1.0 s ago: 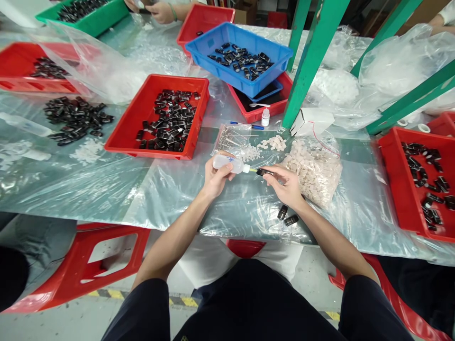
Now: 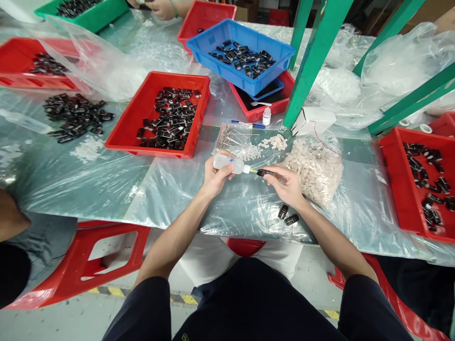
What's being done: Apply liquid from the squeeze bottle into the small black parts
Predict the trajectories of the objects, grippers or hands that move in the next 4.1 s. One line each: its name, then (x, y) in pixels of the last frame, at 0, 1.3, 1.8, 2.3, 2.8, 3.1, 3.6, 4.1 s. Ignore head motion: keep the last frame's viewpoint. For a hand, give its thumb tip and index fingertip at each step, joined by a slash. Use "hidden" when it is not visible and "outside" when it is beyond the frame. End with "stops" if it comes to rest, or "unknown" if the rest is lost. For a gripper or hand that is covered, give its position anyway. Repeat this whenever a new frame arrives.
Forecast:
small black plastic part: (264, 172) (262, 171) (261, 169) (262, 169) (261, 170) (261, 170) (260, 170) (281, 166)
right hand: (264, 174)/(258, 171) (266, 174)/(257, 169) (267, 173)/(260, 166) (266, 175)/(264, 167) (266, 175)/(263, 168) (266, 175)/(263, 168) (266, 175)/(263, 168) (271, 170)/(270, 163)

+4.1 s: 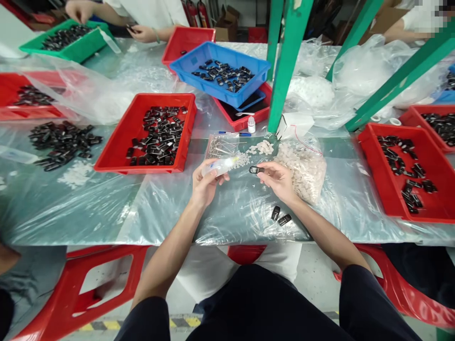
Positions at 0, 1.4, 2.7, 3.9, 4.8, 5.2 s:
translucent squeeze bottle: (223, 166) (235, 176) stops
small black plastic part: (255, 170) (250, 178) (235, 198) (89, 209) stops
small black plastic part: (276, 213) (276, 213) (276, 213) (269, 210) (247, 189) (247, 189)
left hand: (219, 170)/(221, 163) (240, 189)/(238, 190) (229, 203)/(233, 196) (223, 198)/(229, 196) (245, 193)/(244, 191) (245, 196)/(241, 196)
right hand: (257, 174)/(257, 168) (253, 184)/(252, 177) (243, 204)/(237, 192) (272, 214)/(272, 211) (249, 193)/(250, 190) (249, 192)/(248, 192)

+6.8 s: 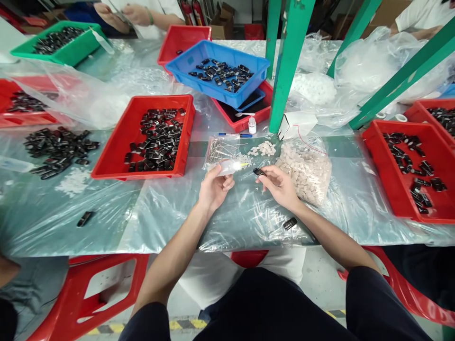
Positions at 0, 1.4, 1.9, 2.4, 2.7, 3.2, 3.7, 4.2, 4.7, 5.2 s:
translucent squeeze bottle: (227, 168) (222, 173) (222, 173) (221, 176) (221, 176) (223, 182) (222, 183) (220, 181) (216, 177) (233, 170)
left hand: (224, 165)/(229, 164) (225, 168)/(227, 170) (226, 171)/(227, 172) (226, 173)/(224, 172) (224, 174)/(225, 171) (232, 182)/(226, 174) (233, 184)/(227, 177) (229, 181)/(226, 175) (219, 179)/(222, 169) (241, 178)/(232, 159)

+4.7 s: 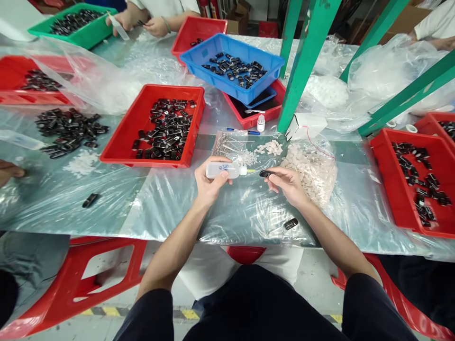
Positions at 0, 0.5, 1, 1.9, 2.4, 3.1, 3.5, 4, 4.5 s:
translucent squeeze bottle: (225, 170) (239, 166) (245, 175) stops
small black plastic part: (265, 173) (272, 171) (274, 170) (268, 188) (263, 184) (255, 191) (255, 191) (255, 194) (258, 188)
left hand: (228, 172)/(229, 163) (247, 174)/(239, 155) (248, 185)/(245, 157) (248, 195)/(252, 194) (255, 194)/(256, 190) (248, 192)/(247, 191) (248, 193)/(245, 195) (252, 196)/(248, 191) (255, 194)/(252, 184)
right hand: (268, 176)/(263, 173) (269, 178)/(270, 172) (270, 178)/(272, 173) (273, 183)/(264, 188) (264, 183)/(259, 183) (254, 194)/(248, 188) (255, 194)/(247, 188) (255, 197)/(247, 193) (256, 193)/(250, 187)

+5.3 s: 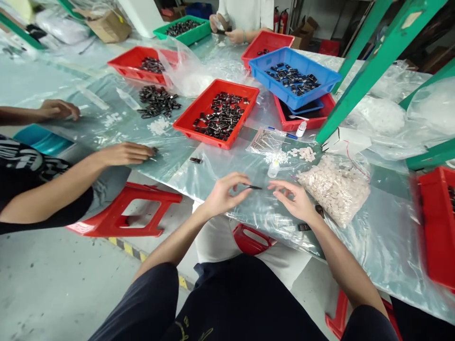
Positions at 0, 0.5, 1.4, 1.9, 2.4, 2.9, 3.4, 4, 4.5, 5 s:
small black plastic part: (255, 188) (274, 194) (274, 200) (276, 197) (278, 193) (275, 194) (276, 189) (200, 175) (198, 168) (196, 163)
left hand: (250, 190)/(250, 187) (278, 166)/(282, 176) (294, 166)/(289, 177) (302, 184)/(294, 187) (251, 137)/(265, 172) (256, 144)/(268, 174) (258, 160)/(281, 158) (163, 147)/(190, 154) (174, 137)/(201, 129) (166, 145)/(183, 151)
right hand: (272, 192)/(266, 183) (273, 197)/(269, 202) (272, 201)/(272, 210) (272, 205)/(277, 212) (275, 195)/(271, 202) (276, 195)/(276, 206) (276, 193)/(277, 204) (271, 197)/(268, 199) (271, 193)/(269, 197) (273, 194)/(270, 197)

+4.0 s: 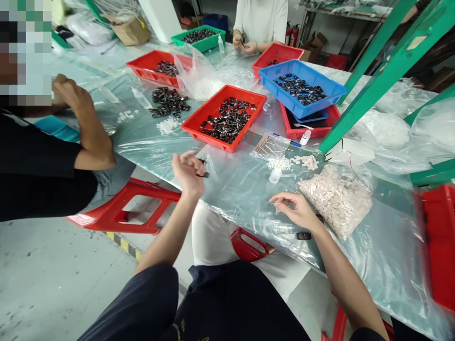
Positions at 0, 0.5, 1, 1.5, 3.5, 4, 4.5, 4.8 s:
small black plastic part: (204, 174) (202, 168) (201, 162) (149, 159) (98, 252) (155, 232) stops
left hand: (172, 144)/(197, 153) (184, 136)/(210, 130) (175, 143)/(190, 149) (170, 148)/(176, 148) (158, 279)/(141, 284) unknown
right hand: (272, 202)/(269, 204) (273, 198)/(270, 202) (274, 199)/(271, 202) (274, 199)/(272, 202) (131, 252)/(150, 251) (160, 233)/(162, 229) (159, 233)/(163, 229) (158, 227)/(168, 224)

